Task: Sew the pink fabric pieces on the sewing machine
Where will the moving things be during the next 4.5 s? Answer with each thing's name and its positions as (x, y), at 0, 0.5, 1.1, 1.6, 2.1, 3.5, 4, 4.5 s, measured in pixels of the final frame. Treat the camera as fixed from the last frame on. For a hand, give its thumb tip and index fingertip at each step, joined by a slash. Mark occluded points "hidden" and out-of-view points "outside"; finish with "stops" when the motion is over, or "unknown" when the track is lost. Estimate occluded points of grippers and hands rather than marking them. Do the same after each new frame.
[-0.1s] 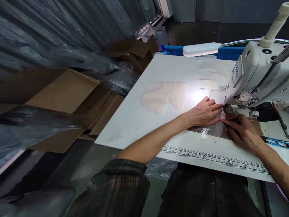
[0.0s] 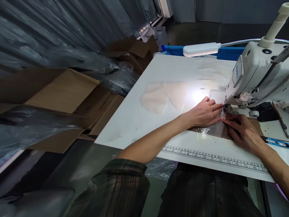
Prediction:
sheer pale pink fabric piece: (217, 113) (218, 113) (218, 113) (217, 111) (217, 111) (217, 102) (217, 101) (217, 99)
left hand: (221, 118)/(221, 110) (222, 118)/(221, 111) (221, 118)/(221, 109) (220, 126)/(219, 120) (221, 124)/(215, 126) (220, 121)/(220, 116) (221, 120)/(220, 112) (220, 115)/(224, 105)
right hand: (229, 127)/(221, 121) (229, 127)/(221, 121) (230, 126)/(221, 121) (229, 126)/(221, 118) (228, 123)/(222, 115) (235, 121)/(227, 116) (239, 107)/(238, 118) (237, 117)/(236, 118)

